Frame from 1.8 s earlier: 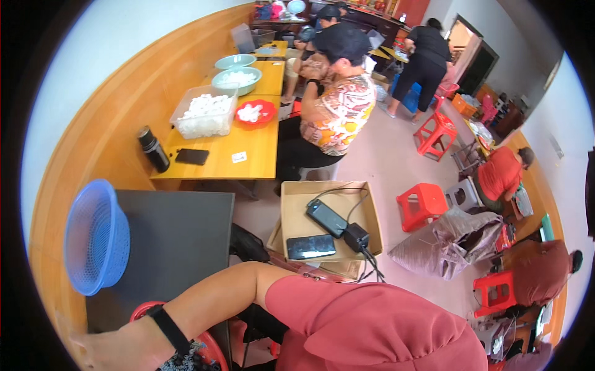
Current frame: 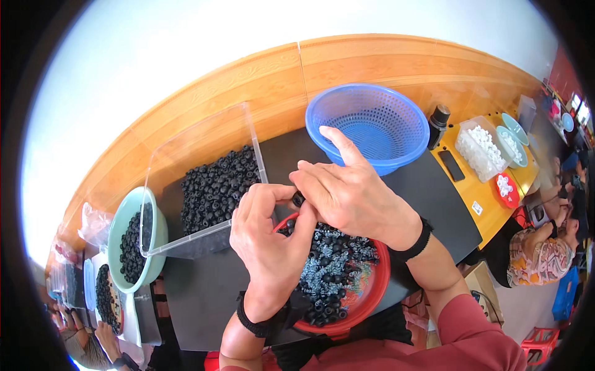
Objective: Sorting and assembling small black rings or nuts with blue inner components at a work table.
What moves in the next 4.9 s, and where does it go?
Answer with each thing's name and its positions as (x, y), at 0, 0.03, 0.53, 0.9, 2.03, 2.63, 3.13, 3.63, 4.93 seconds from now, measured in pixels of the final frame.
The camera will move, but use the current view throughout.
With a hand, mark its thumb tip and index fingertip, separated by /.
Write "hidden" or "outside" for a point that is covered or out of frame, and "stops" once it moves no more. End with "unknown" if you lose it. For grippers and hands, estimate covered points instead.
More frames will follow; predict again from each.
black round hollow plastic shell: (297, 198) (297, 200) (296, 205) (300, 195) (319, 211) (345, 251) (333, 291) (331, 298) (319, 308)
left hand: (297, 204)/(290, 192) (296, 204)/(290, 194) (284, 196)/(299, 190) (289, 192)/(309, 189) (298, 205)/(324, 191) (336, 246)/(350, 228) (328, 295)/(332, 280) (316, 296)/(326, 281) (310, 307)/(317, 297)
right hand: (309, 198)/(302, 178) (309, 199)/(301, 179) (290, 211)/(286, 174) (297, 206)/(295, 170) (317, 234)/(300, 193) (344, 269)/(332, 232) (330, 297)/(327, 276) (339, 308)/(325, 287) (383, 254)/(384, 253)

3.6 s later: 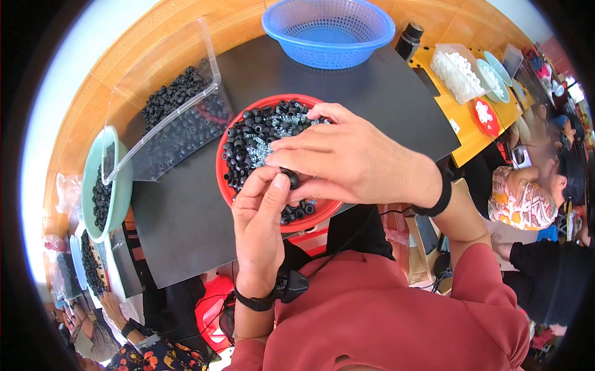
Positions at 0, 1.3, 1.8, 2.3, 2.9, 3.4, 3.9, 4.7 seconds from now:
black round hollow plastic shell: (289, 179) (281, 201) (285, 203) (284, 203) (288, 205) (302, 200) (301, 200) (304, 195)
left hand: (272, 179)/(284, 163) (270, 200)/(277, 188) (275, 203)/(283, 189) (274, 202)/(283, 190) (276, 201)/(286, 190) (289, 194)/(297, 183) (294, 199)/(298, 182) (301, 198)/(283, 166)
right hand: (299, 191)/(278, 162) (351, 146)/(352, 145) (328, 138)/(329, 133) (342, 132)/(344, 132) (331, 151)/(329, 149) (312, 195)/(297, 184) (316, 188)/(305, 179) (315, 204)/(309, 187)

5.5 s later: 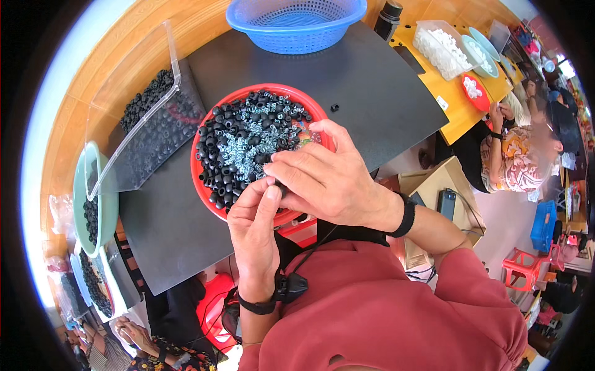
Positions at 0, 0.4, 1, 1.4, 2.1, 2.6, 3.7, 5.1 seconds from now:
black round hollow plastic shell: (281, 188) (284, 186) (292, 192) (300, 197) (299, 188) (306, 191) (271, 197) (264, 191)
left hand: (269, 188)/(275, 173) (282, 190)/(288, 172) (276, 191)/(302, 184) (286, 193)/(304, 177) (291, 190)/(297, 175) (303, 195)/(307, 184) (260, 192)/(256, 175) (257, 190)/(253, 175)
right hand: (282, 195)/(274, 167) (289, 192)/(281, 165) (293, 203)/(283, 176) (303, 210)/(285, 184) (301, 197)/(288, 171) (308, 199)/(290, 171) (287, 155)/(288, 151) (301, 175)/(302, 168)

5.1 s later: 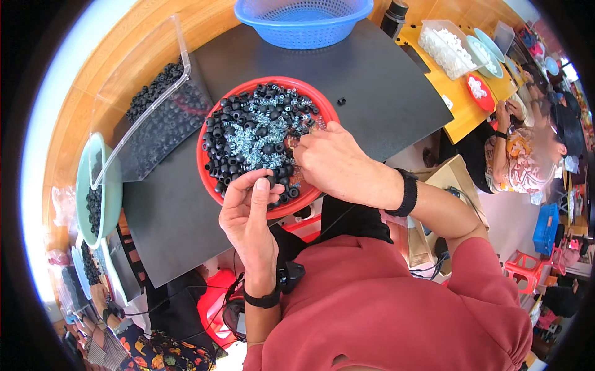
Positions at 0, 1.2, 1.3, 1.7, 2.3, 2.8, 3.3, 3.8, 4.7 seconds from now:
black round hollow plastic shell: (270, 182) hidden hidden (289, 185) (287, 172) (285, 179) (268, 178) (284, 180) (291, 175)
small black plastic plunger: (341, 101) (341, 101) (341, 101) (341, 101) (341, 101) (341, 101) (341, 101) (345, 110) (294, 156)
small bluish metal spring: hidden (296, 166) (296, 165) (312, 142) (305, 154) (287, 163) (271, 170) (287, 175) (291, 172)
left hand: (262, 181)/(259, 166) (290, 173)/(292, 170) (289, 171)/(292, 170) (276, 168)/(292, 168) (283, 177)/(278, 153) (287, 179)/(258, 145) (267, 182)/(261, 164) (278, 182)/(277, 167) (283, 176)/(280, 151)
right hand: (306, 168)/(307, 161) (309, 167)/(312, 159) (309, 165)/(312, 157) (333, 152)/(328, 142) (319, 154)/(317, 143) (307, 182)/(289, 163) (350, 131)/(348, 123) (349, 115)/(348, 109) (305, 157)/(298, 148)

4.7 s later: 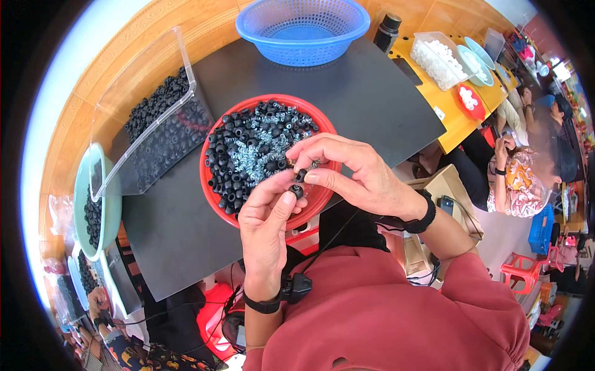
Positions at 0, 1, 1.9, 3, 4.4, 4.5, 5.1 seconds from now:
black round hollow plastic shell: (296, 192) (310, 213) (309, 244) (311, 247) (321, 230) (321, 228) (337, 225)
small black plastic plunger: (301, 175) (311, 207) (310, 240) hidden hidden hidden hidden
left hand: (289, 194)/(285, 169) (301, 216)/(291, 186) (297, 246)/(308, 232) (303, 248)/(309, 231) (310, 229)/(320, 213) (312, 228)/(321, 213) (332, 223)/(337, 219)
right hand: (311, 177)/(305, 168) (319, 209)/(307, 200) (310, 247)/(301, 231) (312, 250)/(304, 239) (325, 240)/(313, 215) (325, 237)/(315, 215) (339, 231)/(330, 213)

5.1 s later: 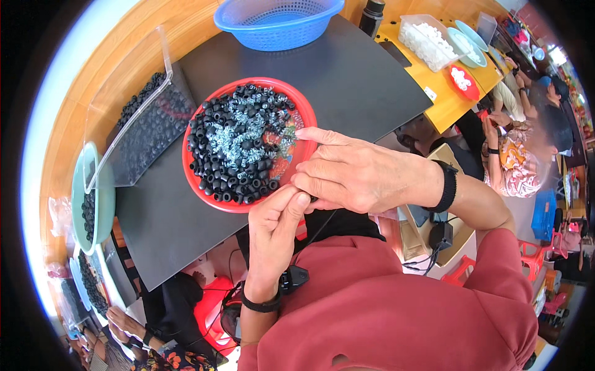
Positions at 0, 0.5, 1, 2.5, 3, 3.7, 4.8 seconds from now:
black round hollow plastic shell: (311, 198) (282, 126) (172, 33) (173, 18) (170, 24) (166, 32) hidden
small black plastic plunger: hidden (279, 118) (169, 29) hidden hidden hidden hidden
left hand: (306, 194)/(314, 193) (261, 125)/(283, 109) (164, 38)/(186, 26) (161, 21)/(181, 18) (152, 36)/(169, 22) (151, 35)/(174, 24) unknown
right hand: (315, 204)/(302, 183) (291, 149)/(266, 105) (171, 46)/(157, 19) (441, 259)/(453, 271) (465, 313)/(442, 328) unknown

